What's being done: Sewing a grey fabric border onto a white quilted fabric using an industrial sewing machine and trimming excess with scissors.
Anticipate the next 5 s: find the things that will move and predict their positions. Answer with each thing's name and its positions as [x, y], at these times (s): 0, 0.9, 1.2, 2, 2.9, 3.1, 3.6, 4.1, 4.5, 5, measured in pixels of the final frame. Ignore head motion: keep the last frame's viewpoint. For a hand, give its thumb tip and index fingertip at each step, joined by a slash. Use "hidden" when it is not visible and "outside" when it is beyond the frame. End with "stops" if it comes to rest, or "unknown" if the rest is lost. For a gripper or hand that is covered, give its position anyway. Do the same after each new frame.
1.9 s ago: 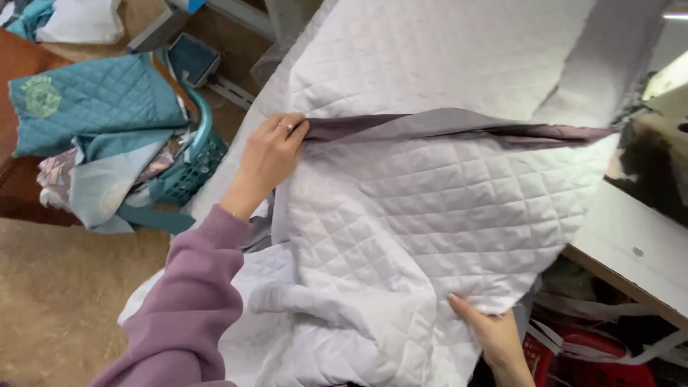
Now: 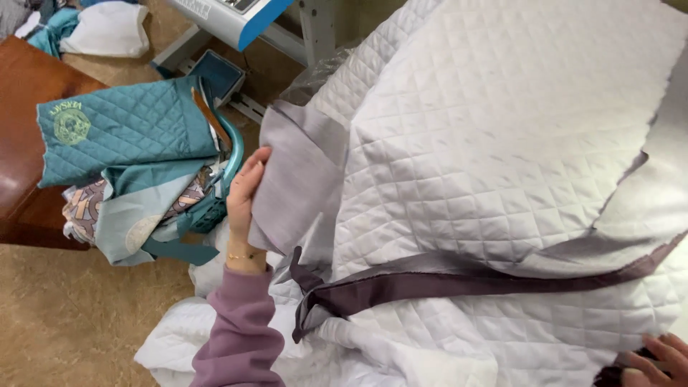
white quilted fabric: [495, 183] [546, 205] [506, 196] [560, 211] [578, 188] [565, 175] [614, 167] [613, 155] [600, 154] [574, 138]
long grey fabric border strip: [537, 274] [570, 246] [605, 253] [592, 218] [622, 260] [608, 258] [635, 255] [630, 250] [623, 250] [622, 238]
folded grey fabric piece: [296, 177] outside stops
left hand: [262, 167]/[268, 151] [540, 307]/[554, 291] [604, 381]/[606, 382] [571, 292]/[565, 257] outside outside outside outside outside [603, 386]/outside
right hand: [628, 383]/[652, 336] outside [624, 369]/[650, 354] outside outside outside outside outside outside [671, 330]/[673, 325]

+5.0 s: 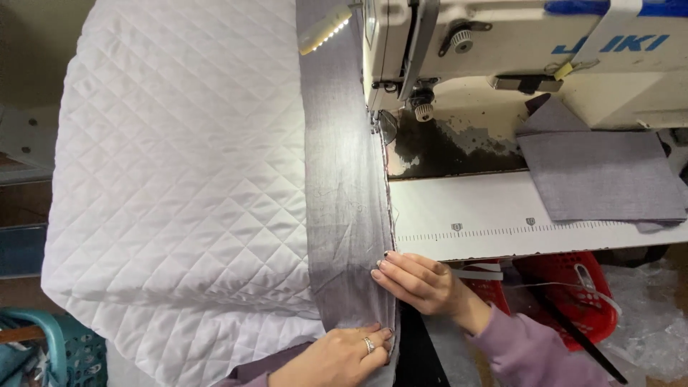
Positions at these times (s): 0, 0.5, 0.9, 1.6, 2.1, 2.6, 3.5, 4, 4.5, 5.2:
white quilted fabric: [199, 183] [179, 145] [178, 117] [188, 89] [210, 141] [231, 104] [210, 203] [212, 205] [214, 207] [205, 194]
long grey fabric border strip: [346, 199] [347, 175] [346, 158] [343, 132] [340, 130] [343, 84] [311, 215] [247, 181] [322, 196] [348, 192]
left hand: [378, 351]/[378, 355] [369, 108]/[368, 83] [359, 95]/[352, 82] [353, 12]/[339, 5] [102, 110]/[72, 127] [97, 2]/[93, 12] [214, 302]/[191, 314] [117, 234]/[105, 251] [270, 382]/[290, 365] [369, 377]/[387, 345]
right hand: [384, 272]/[374, 274] [387, 275]/[378, 270] [394, 256]/[374, 243] [400, 158]/[367, 140] [414, 51]/[398, 41] outside [338, 328]/[354, 285] unknown

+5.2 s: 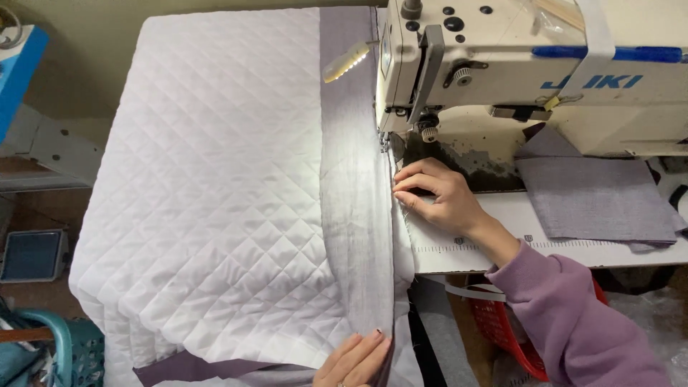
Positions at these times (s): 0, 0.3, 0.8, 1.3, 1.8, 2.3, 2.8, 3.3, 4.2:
white quilted fabric: [231, 199] [234, 188] [234, 185] [234, 181] [231, 171] [219, 134] [225, 104] [201, 118] [262, 119]
long grey fabric border strip: [357, 204] [357, 206] [358, 209] [360, 205] [359, 190] [358, 175] [354, 160] [355, 154] [359, 111]
left hand: [372, 371]/[389, 345] [395, 361]/[409, 339] [398, 349]/[392, 362] [400, 350]/[414, 342] [379, 253]/[369, 251] [380, 126]/[368, 116] [383, 84]/[366, 72] [345, 56]/[327, 22] [154, 28]/[150, 35]
right hand: [397, 196]/[397, 194] [400, 220]/[394, 202] [403, 217]/[396, 194] [409, 263]/[402, 260] [397, 261]/[393, 262] [392, 266]/[389, 264] [391, 201]/[382, 198] [416, 171]/[398, 156] [383, 6]/outside

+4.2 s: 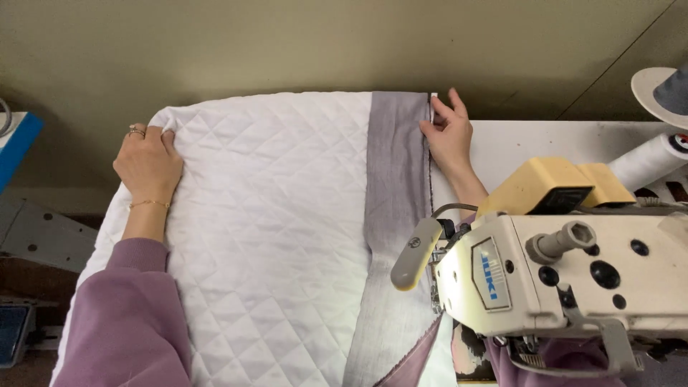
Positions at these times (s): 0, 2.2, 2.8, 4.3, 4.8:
white quilted fabric: [279, 236] [241, 380] outside outside [238, 369]
long grey fabric border strip: [392, 231] outside outside outside [412, 377]
left hand: [165, 133]/[160, 139] outside outside outside outside
right hand: [423, 122]/[434, 98] outside outside outside outside/[450, 385]

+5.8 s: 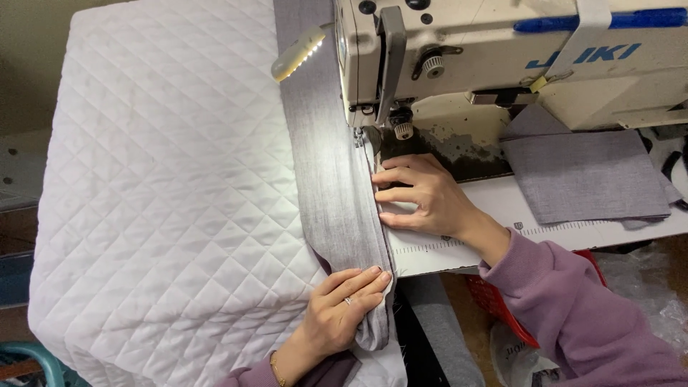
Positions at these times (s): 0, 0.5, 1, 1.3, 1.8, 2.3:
white quilted fabric: [188, 193] [185, 194] [171, 165] [166, 150] [178, 111] [199, 154]
long grey fabric border strip: [335, 193] [334, 186] [333, 167] [331, 161] [327, 143] [322, 140]
left hand: [368, 303]/[378, 301] [385, 351]/[376, 309] [350, 122]/[337, 103] [346, 109]/[338, 99] [335, 47]/[320, 40] [226, 39]/[172, 4]
right hand: [380, 215]/[379, 203] [397, 282]/[384, 270] [399, 279]/[382, 272] [387, 267]/[373, 254] [376, 177]/[359, 170] [380, 125]/[386, 95]

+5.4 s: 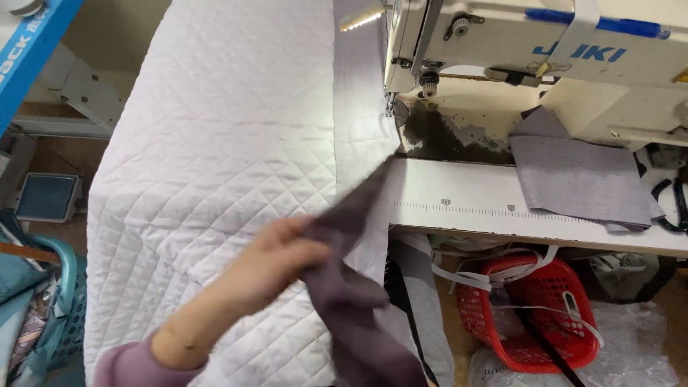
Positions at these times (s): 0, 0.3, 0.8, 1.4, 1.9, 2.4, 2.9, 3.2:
white quilted fabric: hidden [263, 209] [239, 164] [242, 142] [238, 141] [236, 141] [235, 135] [233, 105]
long grey fabric border strip: [355, 193] [326, 147] [360, 186] [359, 176] [358, 180] [359, 179] [358, 164] [364, 150]
left hand: [327, 255]/[335, 250] [215, 172]/[203, 189] [372, 319]/[357, 315] [367, 290]/[358, 302] [358, 283]/[353, 306] [373, 284]/[360, 300] [364, 236]/[363, 231] [387, 97]/[378, 86]

